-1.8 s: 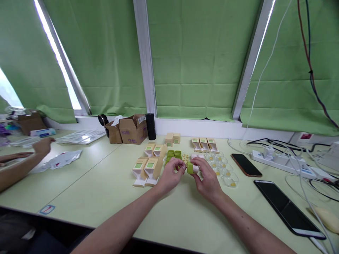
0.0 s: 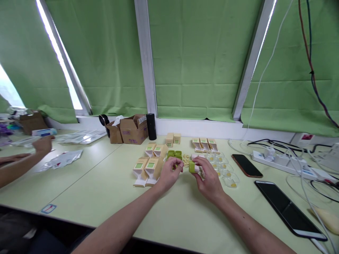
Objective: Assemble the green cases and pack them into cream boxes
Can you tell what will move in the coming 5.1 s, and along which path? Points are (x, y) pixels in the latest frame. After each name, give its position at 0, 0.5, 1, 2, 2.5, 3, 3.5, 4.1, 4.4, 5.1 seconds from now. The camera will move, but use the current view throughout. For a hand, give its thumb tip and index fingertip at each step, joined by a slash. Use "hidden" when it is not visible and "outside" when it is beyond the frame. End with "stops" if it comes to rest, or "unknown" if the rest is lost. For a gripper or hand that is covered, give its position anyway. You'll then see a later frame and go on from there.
green case: (192, 167) (192, 166) (190, 166) (189, 166) (190, 166) (191, 163) (194, 164) (193, 168) (184, 157) (179, 154)
left hand: (183, 163)/(183, 168) (183, 166)/(184, 158) (188, 172)/(190, 161) (188, 172)/(189, 160) (188, 171)/(189, 160) (185, 168)/(187, 158) (186, 170)/(190, 160) (191, 173)/(194, 162) (184, 159)/(183, 156) (177, 157)/(176, 154)
right hand: (195, 171)/(192, 161) (196, 171)/(191, 159) (195, 172)/(189, 167) (195, 171)/(187, 166) (195, 171)/(187, 167) (196, 169)/(193, 162) (200, 160)/(197, 167) (200, 161)/(196, 170) (204, 162)/(202, 164) (211, 173)/(207, 171)

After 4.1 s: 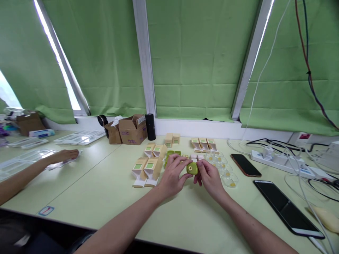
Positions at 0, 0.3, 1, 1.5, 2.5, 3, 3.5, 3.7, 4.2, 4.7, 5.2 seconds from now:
green case: (192, 169) (183, 157) (178, 154) (177, 155) (183, 160) (185, 163) (188, 166) stops
pale pink insert: hidden hidden (203, 172) (201, 160) (198, 163) (195, 163) (195, 166) (194, 166) (194, 166) (194, 165) (191, 165)
small cream ring: (190, 168) hidden hidden hidden (178, 159) (179, 162) (182, 164) (183, 165) (183, 168) (183, 168) hidden
left hand: (190, 173)/(193, 162) (183, 159)/(182, 156) (176, 158)/(175, 154) (176, 158)/(176, 152) (185, 166)/(182, 154) (187, 170)/(185, 157) (189, 174)/(188, 160) (190, 175)/(188, 161) (191, 175)/(187, 163) (192, 174)/(188, 163) (186, 164)/(190, 163)
right hand: (199, 161)/(195, 170) (203, 162)/(201, 165) (210, 173)/(206, 171) (204, 160)/(201, 158) (197, 165)/(196, 159) (196, 165)/(194, 160) (195, 165)/(192, 167) (195, 165)/(192, 167) (194, 164)/(192, 166) (193, 164)/(190, 165) (190, 173)/(191, 160)

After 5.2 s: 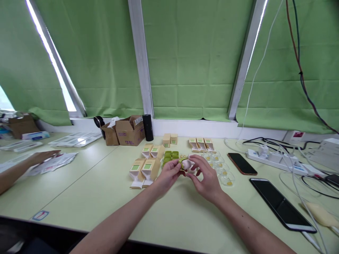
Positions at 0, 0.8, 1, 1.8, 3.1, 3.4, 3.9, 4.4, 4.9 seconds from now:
left hand: (183, 164)/(187, 164) (190, 167)/(193, 163) (190, 168)/(192, 162) (188, 165)/(189, 162) (190, 168)/(190, 162) (190, 167)/(191, 162) (188, 166)/(189, 161) (183, 162)/(184, 159) (183, 166)/(183, 160)
right hand: (187, 173)/(188, 160) (191, 170)/(185, 164) (191, 170)/(185, 164) (191, 171)/(183, 164) (191, 172)/(183, 163) (191, 171)/(183, 164) (190, 173)/(185, 160) (189, 167)/(192, 159) (193, 161)/(193, 160)

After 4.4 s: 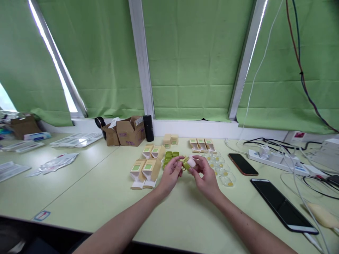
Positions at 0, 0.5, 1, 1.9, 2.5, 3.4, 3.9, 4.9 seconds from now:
green case: (186, 164) (189, 164) (193, 165) (177, 155) (177, 154) (176, 154) (177, 156) (183, 160)
pale pink insert: (191, 162) (193, 161) (188, 158) (180, 154) (180, 154) (179, 154) (181, 156) (186, 163)
clear plastic cover with yellow sticker: (228, 181) (228, 181) (228, 181) (228, 177) (210, 163) (189, 164) (187, 164) (188, 167)
small cream ring: (183, 168) (186, 167) (191, 165) hidden hidden hidden hidden (179, 155)
left hand: (184, 162)/(185, 159) (183, 166)/(183, 161) (190, 170)/(197, 158) (176, 152)/(179, 157) (176, 153)/(179, 158) (175, 153)/(178, 160) (176, 154)/(179, 160) (184, 158)/(183, 163)
right hand: (190, 168)/(192, 159) (194, 162)/(194, 160) (200, 158)/(196, 164) (224, 164)/(222, 163) (213, 164)/(215, 165) (188, 167)/(191, 158) (186, 168)/(189, 160) (193, 162)/(191, 160)

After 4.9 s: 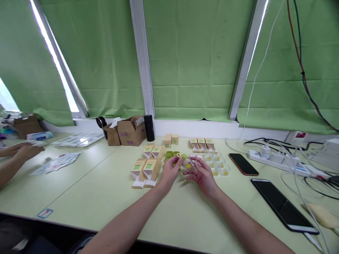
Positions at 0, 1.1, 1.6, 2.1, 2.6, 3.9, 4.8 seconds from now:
green case: (184, 160) (186, 162) (187, 164) (188, 162) (189, 161) (188, 163) (191, 180)
clear plastic cover with yellow sticker: (189, 167) (188, 168) (188, 168) (189, 166) (191, 162) (192, 165) (191, 186)
small cream ring: (180, 155) (182, 158) (185, 159) (188, 157) hidden hidden (191, 175)
left hand: (184, 158)/(183, 163) (188, 162)/(187, 163) (186, 160)/(185, 157) (189, 164)/(186, 158) (185, 161)/(185, 156) (192, 171)/(187, 158) (193, 175)/(193, 164)
right hand: (194, 162)/(192, 160) (188, 167)/(191, 161) (188, 168)/(191, 159) (189, 165)/(191, 158) (196, 160)/(193, 157) (200, 159)/(204, 149) (207, 158)/(206, 155)

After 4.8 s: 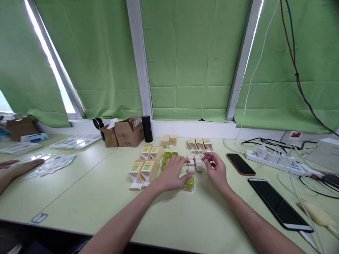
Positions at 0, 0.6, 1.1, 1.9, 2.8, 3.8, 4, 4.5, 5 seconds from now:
cream box with green label: (192, 145) (192, 145) (191, 143) (187, 137) (200, 151) (183, 160) (182, 163) (181, 159) (182, 163)
left hand: (191, 176)/(191, 165) (195, 155)/(196, 157) unknown
right hand: (205, 159)/(204, 155) (197, 165)/(196, 164) (197, 166)/(195, 165) (199, 159)/(198, 156) (200, 160)/(200, 153) (198, 167)/(197, 157) (198, 167)/(196, 158) (197, 168)/(194, 158) (194, 172)/(187, 162)

